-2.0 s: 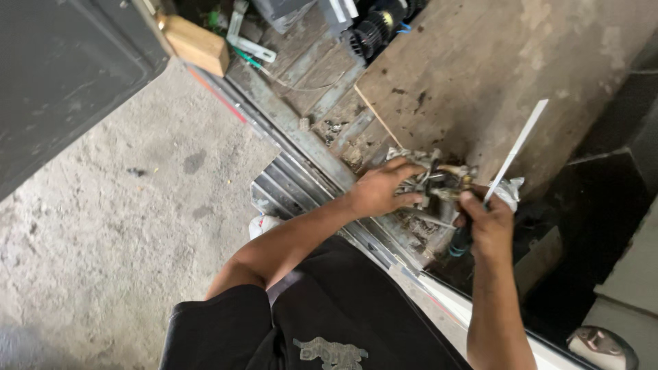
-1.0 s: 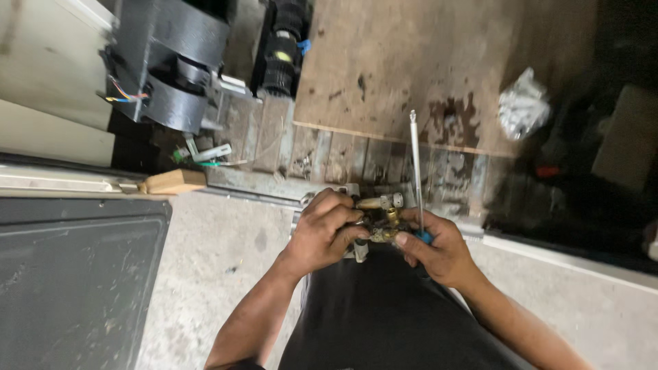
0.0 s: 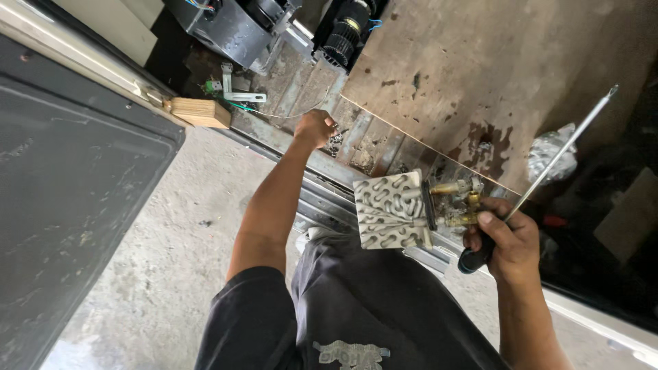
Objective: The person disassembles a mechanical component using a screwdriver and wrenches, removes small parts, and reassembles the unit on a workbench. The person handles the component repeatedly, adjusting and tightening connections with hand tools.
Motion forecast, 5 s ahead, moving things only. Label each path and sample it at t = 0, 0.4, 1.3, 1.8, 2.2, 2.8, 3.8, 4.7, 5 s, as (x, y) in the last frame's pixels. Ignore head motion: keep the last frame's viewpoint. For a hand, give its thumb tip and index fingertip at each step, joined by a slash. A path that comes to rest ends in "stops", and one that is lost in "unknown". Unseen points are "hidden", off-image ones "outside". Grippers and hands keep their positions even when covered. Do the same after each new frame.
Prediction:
finned evaporator core with brass fittings: (401, 211) (395, 178) (401, 216) (399, 194) (404, 172) (390, 185) (465, 186) (449, 210) (434, 213)
long screwdriver with blue and black handle: (535, 185) (514, 168) (471, 171) (493, 156) (503, 150) (485, 160) (543, 110) (526, 133) (512, 137)
left hand: (339, 132)/(334, 125) (351, 96)/(351, 90) (430, 207)/(431, 191) (383, 166)/(377, 178) (185, 189)/(163, 200) (383, 198)/(380, 169) (488, 145)/(474, 104) (469, 177)/(465, 138) (452, 181)/(453, 144)
right hand: (483, 217)/(477, 206) (470, 194)/(467, 183) (436, 207)/(431, 195) (455, 190)/(447, 180) (468, 178)/(459, 175) (451, 194)/(443, 187) (529, 120)/(506, 127) (508, 149)/(492, 157) (495, 156)/(474, 157)

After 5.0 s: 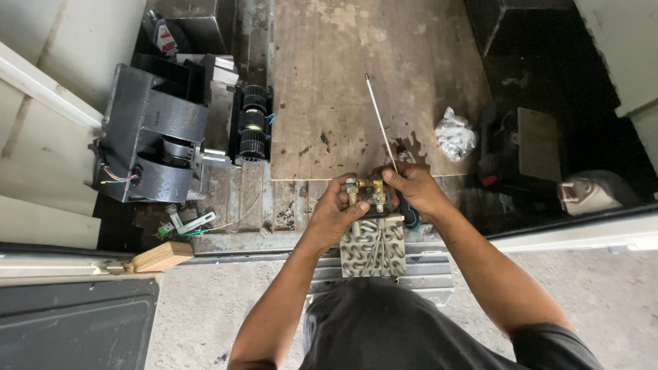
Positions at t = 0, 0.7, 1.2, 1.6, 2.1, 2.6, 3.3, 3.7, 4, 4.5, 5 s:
finned evaporator core with brass fittings: (373, 234) (365, 221) (401, 210) (395, 195) (385, 180) (345, 177) (341, 174) (341, 170) (370, 177) (387, 197) (377, 185)
long screwdriver with blue and black handle: (390, 152) (452, 185) (461, 172) (431, 163) (456, 246) (296, 237) (235, 210) (250, 199) stops
left hand: (367, 205)/(356, 178) (386, 268)/(369, 187) (391, 249)/(404, 168) (377, 224)/(396, 150) (383, 210)/(395, 143) (380, 210)/(390, 143) (389, 213)/(394, 148) (372, 209)/(383, 145) (387, 199)/(388, 137) (398, 175)/(380, 140) (391, 202)/(375, 139)
right hand: (385, 171)/(377, 178) (433, 197)/(423, 205) (449, 194)/(443, 199) (430, 176)/(426, 184) (448, 252)/(445, 254) (290, 264)/(284, 250) (207, 196)/(224, 191) (244, 241)/(251, 236) (355, 259)/(356, 263) (401, 152)/(408, 137) (399, 149)/(398, 138)

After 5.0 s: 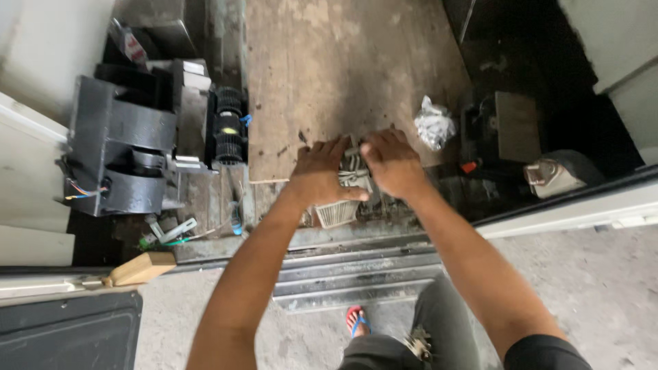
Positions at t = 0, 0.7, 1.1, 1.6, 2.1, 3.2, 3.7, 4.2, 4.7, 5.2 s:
finned evaporator core with brass fittings: (344, 185) (323, 187) (299, 186) (304, 162) (289, 134) (279, 106) (289, 48) hidden hidden hidden
left hand: (364, 200)/(345, 138) (321, 216)/(317, 146) (304, 205)/(293, 135) (310, 193)/(290, 141) (290, 185)/(282, 144) (312, 151)/(300, 134) (354, 26)/(338, 38) outside outside outside
right hand: (367, 146)/(368, 136) (363, 152)/(359, 139) (353, 141)/(353, 130) (381, 86)/(367, 101) (347, 97)/(341, 109) (371, 29)/(370, 46) (460, 22)/(457, 36) outside outside outside

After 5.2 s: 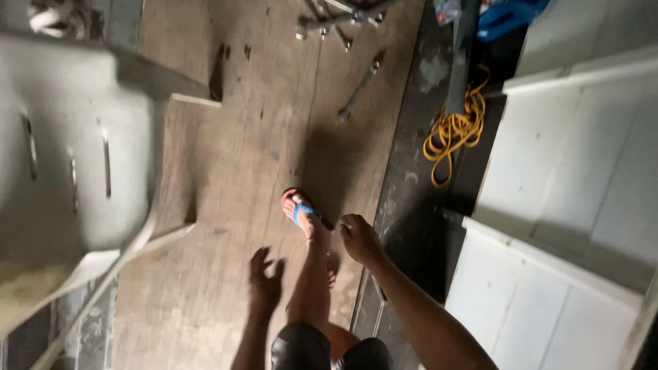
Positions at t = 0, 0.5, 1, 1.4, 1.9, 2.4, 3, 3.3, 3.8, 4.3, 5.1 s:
silver combination wrench: (360, 89) (360, 89) (360, 89) (365, 62) (351, 45) (349, 76) (347, 94) (345, 158) (288, 191) (247, 319) outside
silver combination wrench: (329, 23) (329, 23) (329, 23) (329, 23) (324, 54) (302, 91) (291, 100) (285, 161) (274, 268) (239, 367) outside
small silver combination wrench: (336, 28) (336, 28) (336, 28) (336, 28) (336, 28) (326, 37) (331, 80) (317, 167) (285, 213) (260, 360) outside
left hand: (283, 257)/(266, 243) (345, 122)/(326, 119) (329, 35)/(313, 33) outside (324, 29)/(314, 24) (303, 67)/(306, 70) (281, 87)/(296, 90) (256, 197)/(270, 198) (269, 295)/(274, 281) outside outside
right hand: (338, 220)/(341, 211) (345, 90)/(351, 97) (339, 48)/(366, 39) outside (327, 0)/outside (316, 28)/(322, 20) (314, 73)/(323, 75) (298, 182)/(300, 177) (275, 253)/(285, 244) outside outside

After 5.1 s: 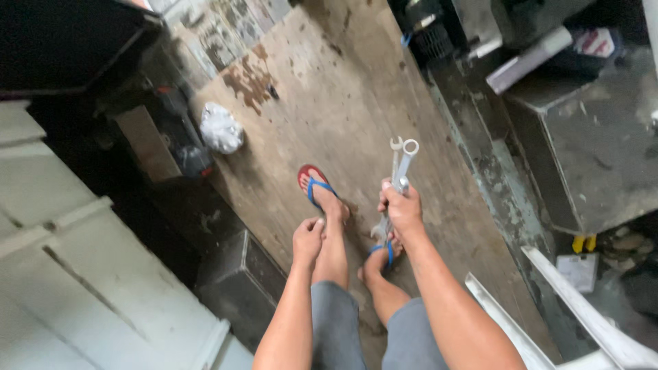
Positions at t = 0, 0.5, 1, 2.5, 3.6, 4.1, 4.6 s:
silver combination wrench: (399, 200) (345, 137) (321, 82) (294, 49) (302, 52) (310, 47) (325, 49)
silver combination wrench: (396, 188) (341, 125) (319, 65) (297, 32) (308, 34) (316, 33) (331, 37)
small silver combination wrench: (394, 172) (340, 97) (311, 27) outside outside outside outside
left hand: (323, 215)/(324, 216) (235, 91)/(240, 94) (260, 88)/(267, 101) (236, 55)/(237, 66) (192, 11)/(194, 16) outside outside
right hand: (385, 185)/(383, 187) (335, 115)/(334, 117) (308, 59)/(307, 64) (290, 19)/(290, 26) (300, 23)/(301, 28) (310, 19)/(310, 24) (325, 23)/(323, 32)

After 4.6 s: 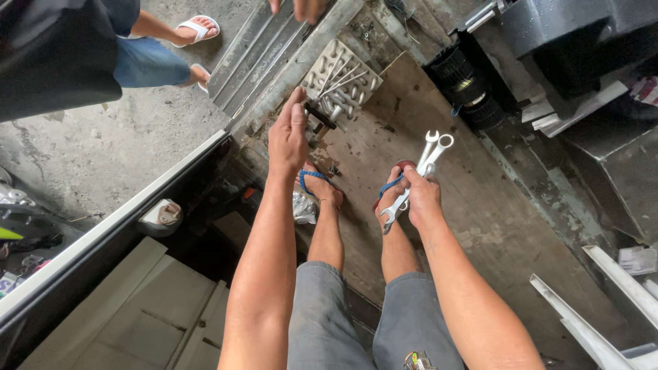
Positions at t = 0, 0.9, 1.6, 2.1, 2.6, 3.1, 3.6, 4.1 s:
silver combination wrench: (413, 190) (414, 187) (419, 186) (433, 237) (389, 269) (367, 242) (379, 213) (376, 197)
silver combination wrench: (416, 179) (417, 175) (419, 175) (433, 229) (388, 260) (368, 238) (382, 205) (392, 187)
small silver combination wrench: (424, 159) (424, 155) (421, 154) (432, 225) (387, 244) (368, 227) (380, 199) (402, 173)
left hand: (298, 107)/(298, 90) (271, 127)/(281, 117) (285, 115)/(277, 101) (315, 111)/(323, 77) (310, 120)/(316, 82) (331, 85)/(358, 63) (333, 97)/(353, 78) (311, 102)/(368, 84)
right hand: (408, 168)/(407, 173) (410, 162)/(407, 170) (408, 162)/(406, 172) (419, 220)/(428, 224) (376, 237)/(379, 250) (360, 216)/(369, 230) (368, 201)/(373, 208) (391, 172)/(383, 179)

